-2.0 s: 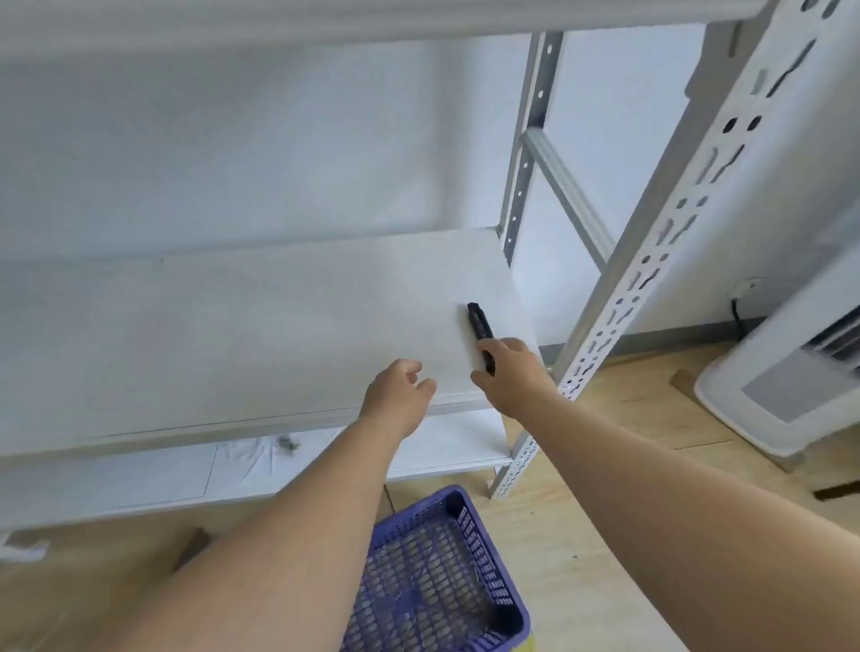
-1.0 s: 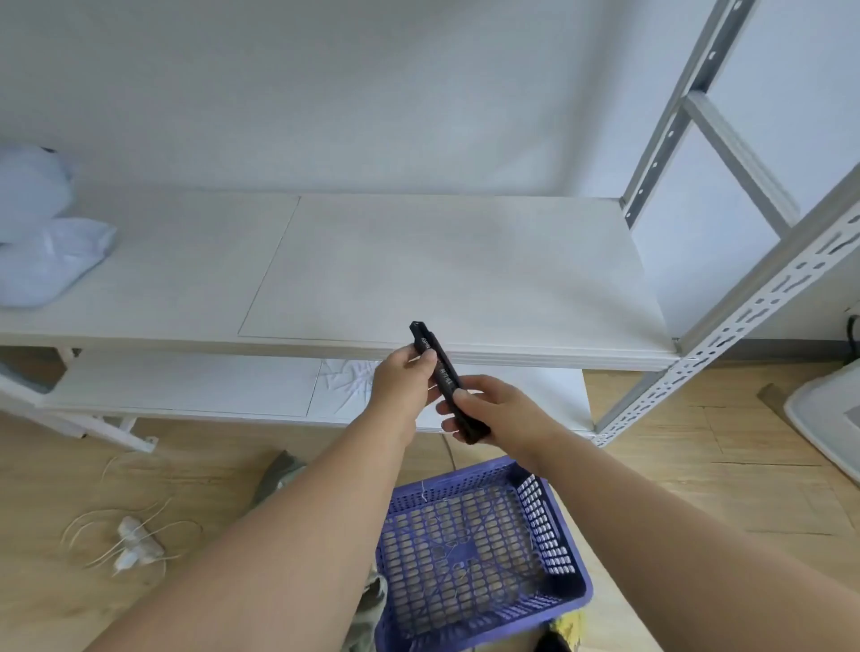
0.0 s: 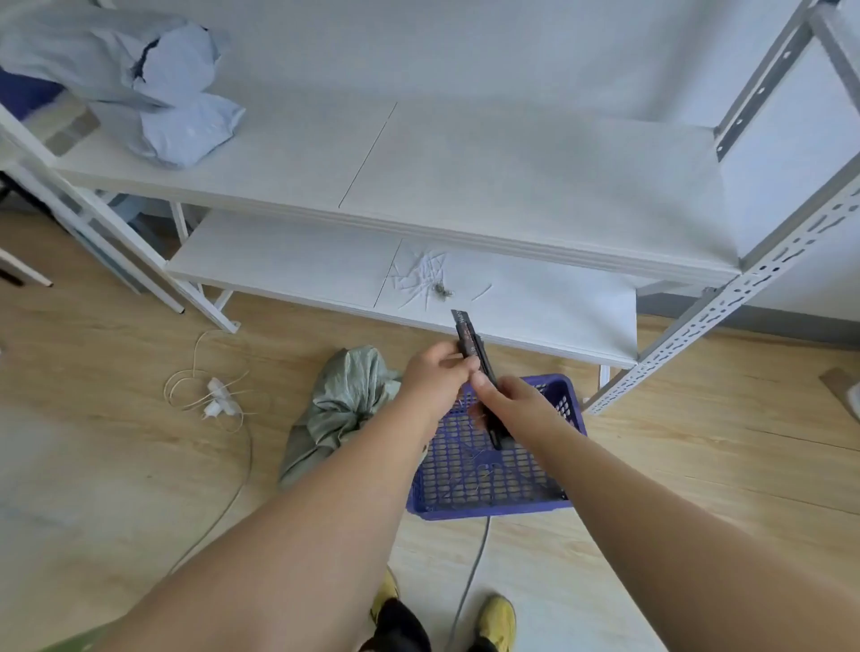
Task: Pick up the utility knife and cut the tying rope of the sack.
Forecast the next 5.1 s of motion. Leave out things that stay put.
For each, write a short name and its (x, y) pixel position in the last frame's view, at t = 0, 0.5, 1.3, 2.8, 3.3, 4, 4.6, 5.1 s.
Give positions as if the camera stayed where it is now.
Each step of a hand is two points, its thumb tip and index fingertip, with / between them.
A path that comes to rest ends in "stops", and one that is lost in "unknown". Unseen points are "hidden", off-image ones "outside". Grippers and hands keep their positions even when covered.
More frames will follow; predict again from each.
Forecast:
black utility knife: (482, 378) (429, 442) (401, 463) (391, 387) (381, 375) (370, 378) (326, 379) (349, 387)
green woven sack: (339, 417) (339, 417) (339, 426) (355, 441) (357, 444) (344, 441) (343, 444) (342, 448)
left hand: (477, 360)/(476, 350) (337, 443)/(339, 438) (368, 480)/(363, 449) (360, 407)/(360, 404) (353, 412)/(355, 409) (362, 414)/(350, 393) (351, 416)/(322, 393) (329, 402)/(320, 395)
right hand: (472, 371)/(475, 399) (402, 445)/(406, 452) (388, 466)/(388, 455) (384, 390)/(386, 381) (373, 384)/(372, 373) (365, 382)/(363, 376) (320, 388)/(318, 379) (338, 392)/(337, 384)

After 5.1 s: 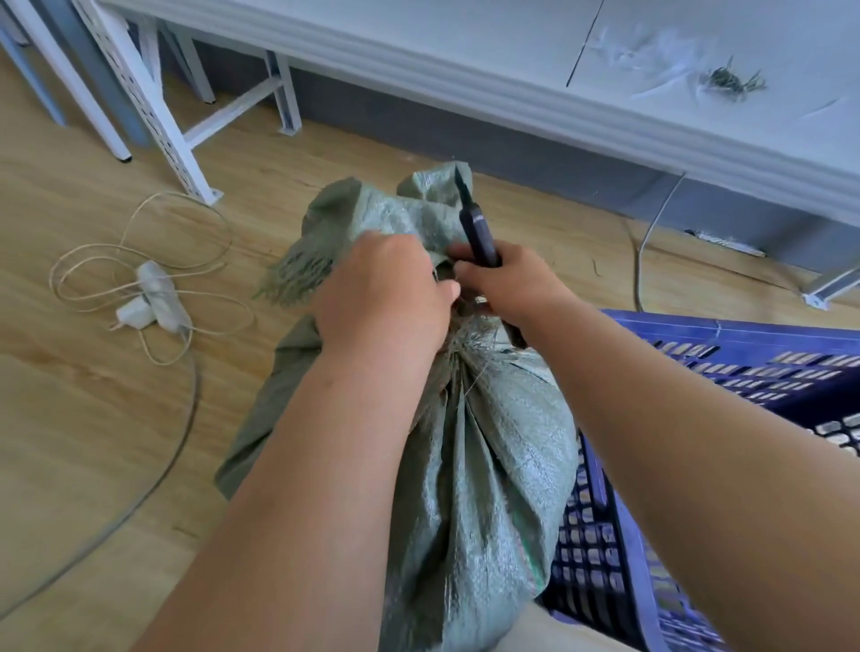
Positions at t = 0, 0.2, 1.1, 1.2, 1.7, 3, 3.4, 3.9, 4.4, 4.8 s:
black utility knife: (488, 262) (507, 270) (499, 292) (510, 301) (544, 318) (586, 336) (589, 331) (564, 326) (543, 322) (554, 327)
green woven sack: (430, 423) (432, 426) (442, 432) (445, 435) (449, 439) (485, 424) (473, 418) (458, 424) (455, 421) (465, 431)
left hand: (452, 272)/(421, 253) (498, 301)/(472, 235) (406, 273)/(441, 243) (450, 303)/(486, 290) (493, 394)/(463, 305) (546, 302)/(528, 286) (456, 233)/(458, 274) (458, 283)/(441, 280) (414, 204)/(418, 199) (498, 329)/(489, 291)
right hand: (458, 268)/(450, 251) (466, 262)/(458, 258) (473, 300)/(478, 305) (475, 302)/(482, 312) (497, 310)/(501, 315) (522, 331)/(546, 342) (526, 341)/(530, 323) (508, 340)/(500, 317) (498, 336)/(479, 309) (513, 324)/(504, 305)

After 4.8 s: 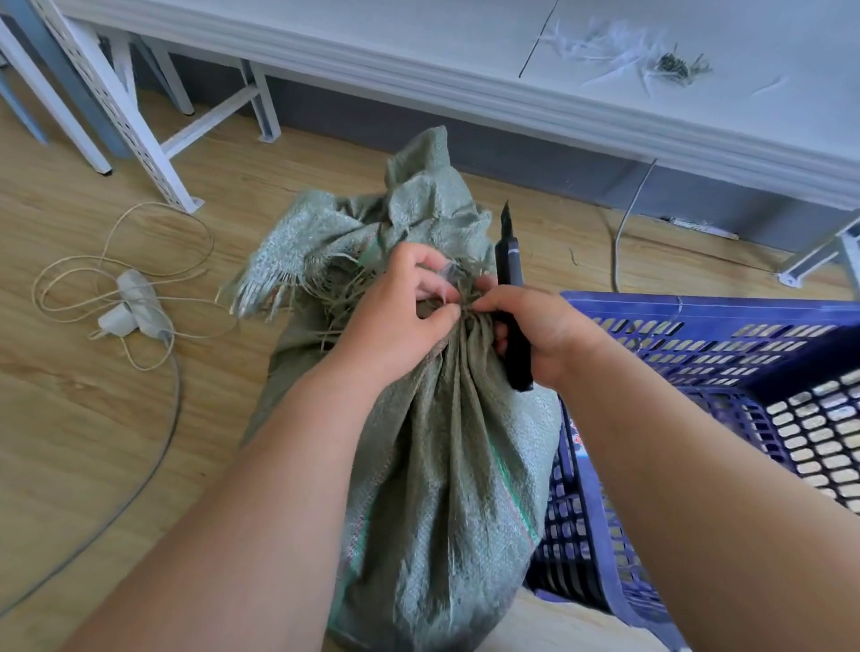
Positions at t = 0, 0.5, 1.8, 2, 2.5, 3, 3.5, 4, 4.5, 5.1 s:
black utility knife: (513, 307) (540, 308) (541, 387) (541, 384) (540, 356) (482, 267) (483, 282) (498, 301) (502, 299) (509, 385)
left hand: (456, 309)/(445, 273) (435, 282)/(431, 288) (448, 277)/(443, 280) (445, 272)/(444, 277) (443, 265)/(441, 277) (427, 272)/(423, 281) (438, 273)/(428, 283) (457, 291)/(453, 273) (456, 298)/(452, 293) (440, 280)/(440, 286)
right hand: (473, 306)/(465, 288) (499, 274)/(506, 287) (495, 329)/(479, 348) (492, 323)/(477, 346) (493, 290)/(480, 330) (449, 296)/(442, 274) (449, 300)/(445, 280) (454, 286)/(461, 290) (458, 287)/(475, 288) (472, 324)/(455, 367)

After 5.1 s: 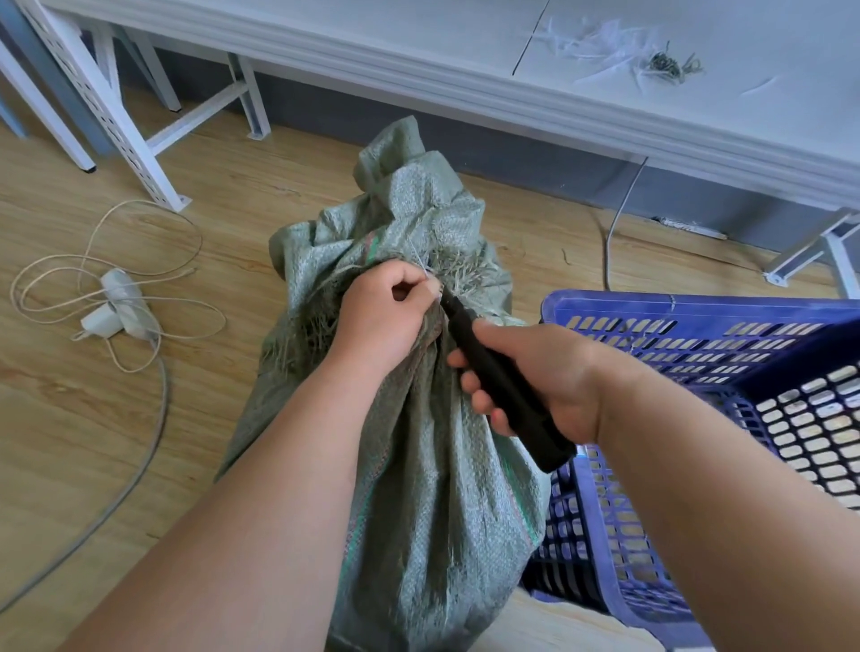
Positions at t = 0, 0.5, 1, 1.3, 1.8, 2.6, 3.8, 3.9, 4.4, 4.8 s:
black utility knife: (505, 384) (520, 380) (522, 380) (525, 383) (510, 377) (505, 374) (499, 376) (501, 373) stops
left hand: (434, 278)/(435, 284) (432, 270)/(432, 276) (436, 268)/(437, 276) (438, 268)/(438, 274) (435, 262)/(436, 267) (425, 262)/(426, 270) (420, 264)/(424, 269) (421, 263)/(424, 267) (424, 263)/(428, 271) (426, 259)/(432, 269)
right hand: (468, 323)/(450, 367) (477, 326)/(451, 355) (475, 324)/(452, 357) (475, 327)/(452, 360) (470, 317)/(446, 349) (470, 319)/(454, 349) (471, 320)/(469, 361) (472, 317)/(465, 362) (475, 321)/(477, 367) (473, 311)/(464, 347)

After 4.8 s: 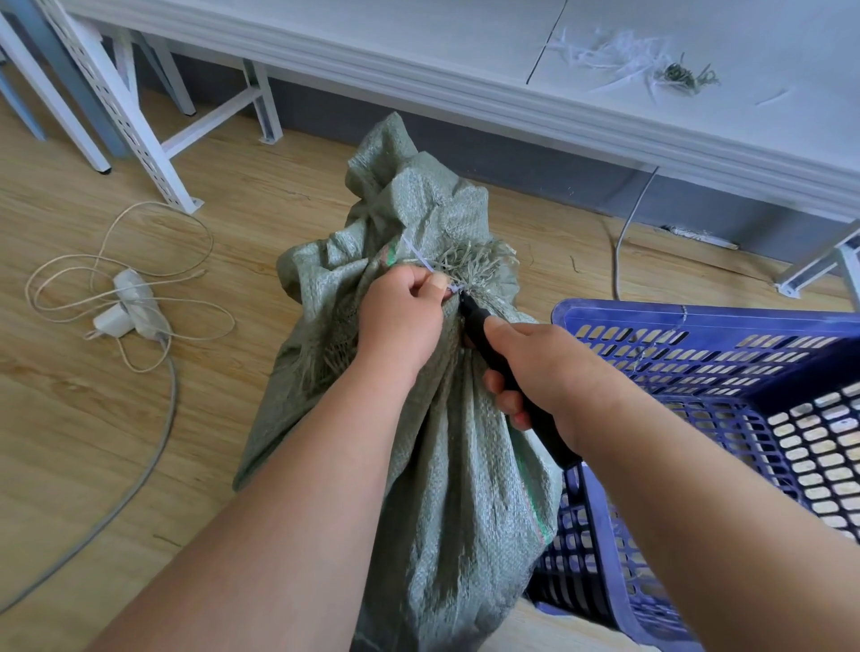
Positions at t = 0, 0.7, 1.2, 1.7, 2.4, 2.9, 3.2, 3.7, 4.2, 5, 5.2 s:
black utility knife: (517, 380) (505, 388) (533, 380) (537, 381) (535, 379) (521, 376) (507, 377) (504, 375) (511, 373) (525, 318) (532, 365)
left hand: (438, 267)/(444, 277) (436, 273)/(446, 281) (438, 267)/(442, 274) (440, 268)/(443, 278) (437, 268)/(441, 276) (439, 267)/(445, 277) (432, 268)/(441, 275) (432, 268)/(444, 277) (442, 263)/(448, 272) (427, 264)/(439, 281) (428, 260)/(431, 264)
right hand: (485, 319)/(475, 356) (485, 338)/(491, 381) (490, 317)/(463, 352) (487, 323)/(463, 359) (486, 322)/(468, 362) (484, 319)/(474, 357) (483, 324)/(488, 371) (485, 322)/(490, 369) (488, 313)/(482, 358) (491, 248)/(473, 292) (495, 311)/(491, 354)

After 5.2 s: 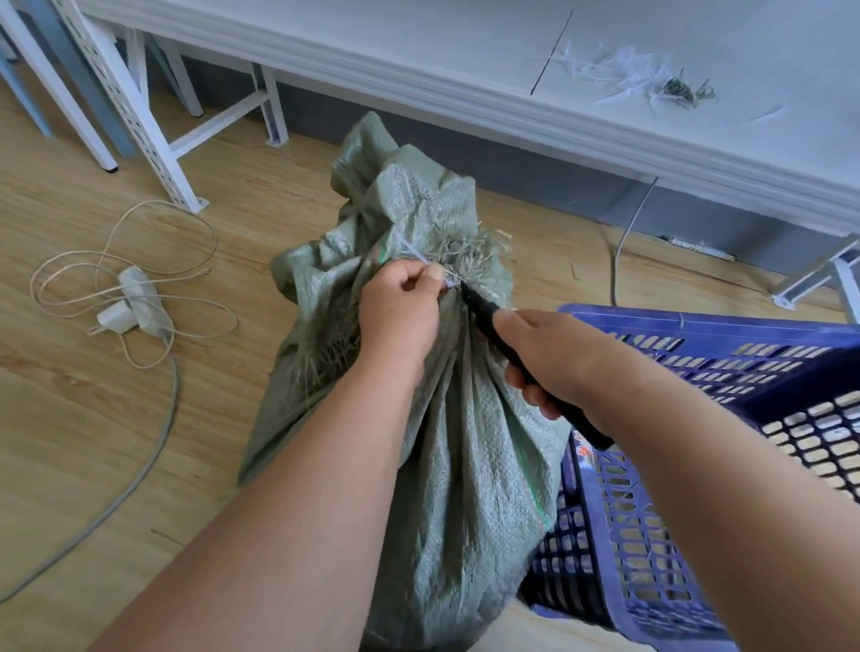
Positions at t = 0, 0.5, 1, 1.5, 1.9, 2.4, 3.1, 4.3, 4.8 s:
black utility knife: (532, 366) (536, 364) (529, 367) (508, 371) (515, 352) (543, 244) outside (831, 107) (737, 138)
green woven sack: (427, 403) (429, 403) (429, 402) (432, 408) (427, 406) (456, 373) stops
thin white tie: (435, 270) (437, 270) (441, 267) (432, 274) (428, 264) (465, 162) outside hidden hidden
left hand: (433, 261)/(435, 266) (436, 262)/(441, 270) (440, 261)/(445, 269) (429, 275)/(441, 282) (425, 253)/(441, 269) (464, 144)/(466, 157) outside (748, 26)/(735, 33) (710, 99)/(700, 98)
right hand: (496, 312)/(492, 354) (493, 315)/(499, 357) (493, 316)/(494, 355) (491, 313)/(491, 365) (485, 292)/(472, 330) (482, 232)/(496, 224) outside/(859, 10) (798, 69)/(804, 73) (757, 109)/(731, 115)

